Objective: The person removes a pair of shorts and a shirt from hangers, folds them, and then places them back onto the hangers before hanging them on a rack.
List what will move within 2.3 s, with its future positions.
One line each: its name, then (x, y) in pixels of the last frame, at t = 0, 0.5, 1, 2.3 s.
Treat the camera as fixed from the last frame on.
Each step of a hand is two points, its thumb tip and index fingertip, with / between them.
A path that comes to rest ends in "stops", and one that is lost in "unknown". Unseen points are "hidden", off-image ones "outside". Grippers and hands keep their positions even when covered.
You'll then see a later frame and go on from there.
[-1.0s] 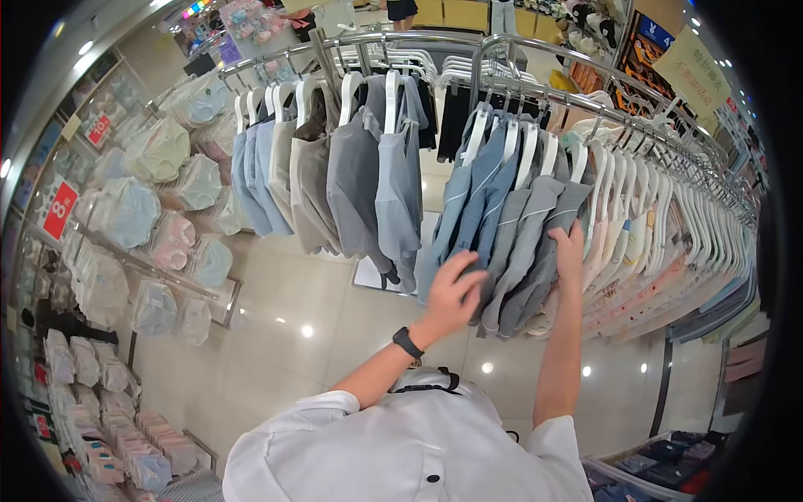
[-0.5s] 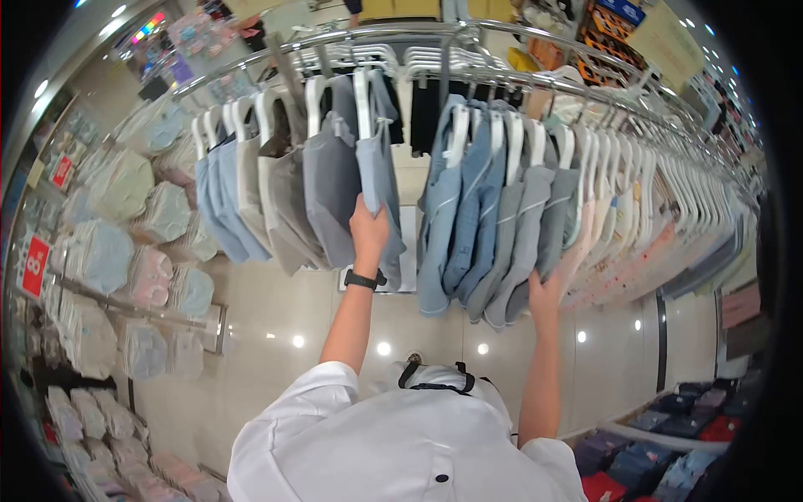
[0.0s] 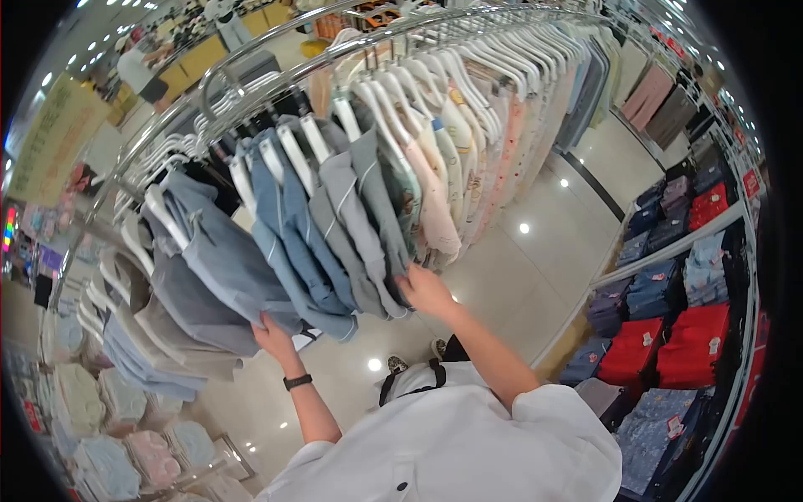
light blue-gray shirt on a hanger: (228, 261) (248, 222) (248, 222) hidden
dark gray shirt on a hanger: (380, 211) (391, 207) (415, 204) (399, 202)
left hand: (262, 313)/(258, 310) (268, 324)/(246, 334) (460, 205)/(423, 190) (442, 196)/(427, 201)
right hand: (401, 277)/(406, 258) (451, 275)/(439, 254) (512, 251)/(501, 237) (531, 197)/(517, 188)

